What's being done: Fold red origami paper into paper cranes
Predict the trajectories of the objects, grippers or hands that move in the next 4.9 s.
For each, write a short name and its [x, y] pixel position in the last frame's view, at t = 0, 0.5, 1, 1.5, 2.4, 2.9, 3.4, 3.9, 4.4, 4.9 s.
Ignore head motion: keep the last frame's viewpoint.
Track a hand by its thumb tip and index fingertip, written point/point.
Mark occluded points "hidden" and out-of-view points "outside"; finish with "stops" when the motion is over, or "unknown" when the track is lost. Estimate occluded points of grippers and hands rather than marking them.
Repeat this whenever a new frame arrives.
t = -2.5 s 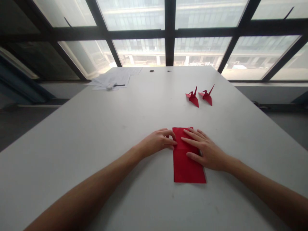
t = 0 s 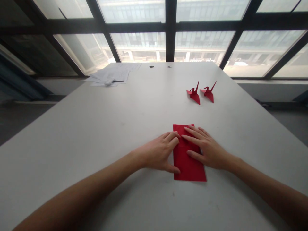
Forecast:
left hand: [180, 174]/[184, 146] [176, 172]/[181, 143] [175, 172]/[180, 144] [175, 172]/[179, 144] [175, 170]/[178, 142] stops
right hand: [189, 152]/[181, 136] [189, 152]/[180, 136] [189, 152]/[181, 136] [189, 151]/[182, 136] [189, 150]/[181, 135] [188, 151]/[181, 135] [191, 144]/[185, 130] stops

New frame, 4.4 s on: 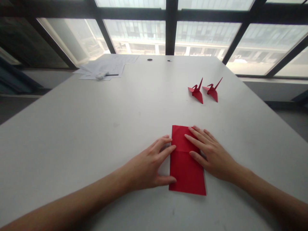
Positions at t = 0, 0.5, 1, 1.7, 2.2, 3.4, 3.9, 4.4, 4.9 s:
left hand: [175, 181]/[179, 148] [175, 180]/[179, 148] [175, 181]/[179, 147] [174, 181]/[179, 149] [174, 181]/[179, 148] [174, 183]/[181, 145] [178, 171]/[182, 146] [184, 178]/[189, 150] [183, 192]/[190, 149]

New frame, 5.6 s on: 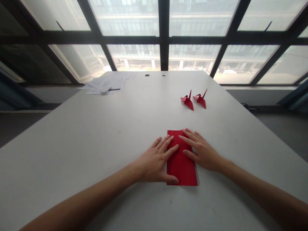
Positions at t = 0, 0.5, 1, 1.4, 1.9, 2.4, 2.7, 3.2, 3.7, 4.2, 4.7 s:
red origami paper sheet: [180, 155] [181, 155] [180, 155] [180, 155] [180, 156] [179, 156] [180, 156] [181, 155] [180, 155] [178, 161] [179, 163]
right hand: [185, 149]/[179, 136] [187, 151]/[189, 158] [191, 124]/[191, 127] [185, 137]/[188, 143] [193, 172]/[200, 184] [197, 181]/[207, 195] [191, 168]/[198, 178] [188, 138]/[190, 144] [192, 130]/[191, 134] [191, 162]/[184, 160] [190, 145]/[188, 150]

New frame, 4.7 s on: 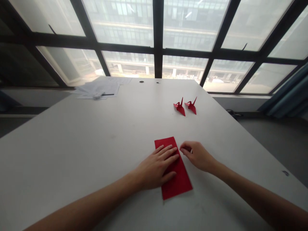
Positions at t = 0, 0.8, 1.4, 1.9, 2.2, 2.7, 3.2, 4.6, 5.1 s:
red origami paper sheet: [171, 166] [173, 166] [172, 165] [172, 165] [171, 165] [171, 164] [172, 165] [174, 162] [175, 158]
left hand: [176, 175]/[182, 156] [176, 175]/[182, 157] [176, 175]/[182, 157] [176, 175]/[181, 158] [176, 174]/[180, 161] [176, 174]/[180, 159] [176, 178]/[180, 160] [167, 153]/[174, 144] [159, 147]/[165, 144]
right hand: [182, 148]/[180, 153] [175, 138]/[176, 143] [175, 141]/[177, 145] [180, 154]/[184, 158] [186, 169]/[191, 176] [198, 196]/[202, 204] [185, 171]/[189, 178] [178, 144]/[173, 144] [173, 165]/[171, 154]

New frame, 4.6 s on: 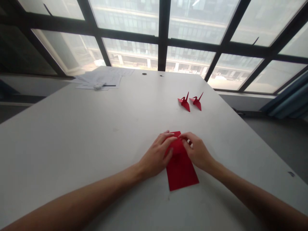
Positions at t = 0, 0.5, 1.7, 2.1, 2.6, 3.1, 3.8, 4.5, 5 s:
red origami paper sheet: [179, 158] [180, 155] [190, 153] [189, 151] [184, 140] [179, 151] [181, 154] [183, 155] [180, 149]
left hand: [172, 149]/[180, 140] [163, 143]/[170, 140] [181, 169]/[186, 159] [174, 159]/[183, 151] [148, 128]/[144, 117] [175, 157]/[181, 153] [177, 166]/[184, 154] [178, 167]/[185, 157] [176, 160]/[180, 156]
right hand: [183, 141]/[178, 140] [177, 161]/[175, 150] [215, 124]/[203, 126] [199, 141]/[198, 134] [196, 155]/[181, 148] [192, 152]/[184, 145] [204, 134]/[200, 129] [198, 145]/[197, 145] [192, 151]/[181, 147]

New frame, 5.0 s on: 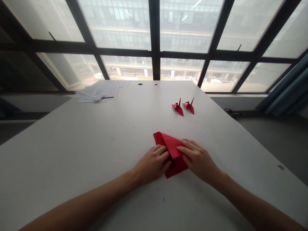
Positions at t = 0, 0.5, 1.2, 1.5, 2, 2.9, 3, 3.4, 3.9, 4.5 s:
red origami paper sheet: [174, 151] [176, 153] [184, 166] [182, 153] [183, 147] [186, 151] stops
left hand: [171, 162]/[174, 158] [167, 157]/[172, 145] [171, 163]/[179, 152] [163, 143]/[163, 135] [167, 145]/[165, 135] [169, 149]/[166, 143] [169, 149]/[166, 143] [169, 150]/[166, 145] stops
right hand: [185, 153]/[175, 149] [180, 164]/[174, 161] [181, 157]/[178, 154] [184, 146]/[183, 140] [186, 144]/[186, 138] [190, 140]/[191, 130] stops

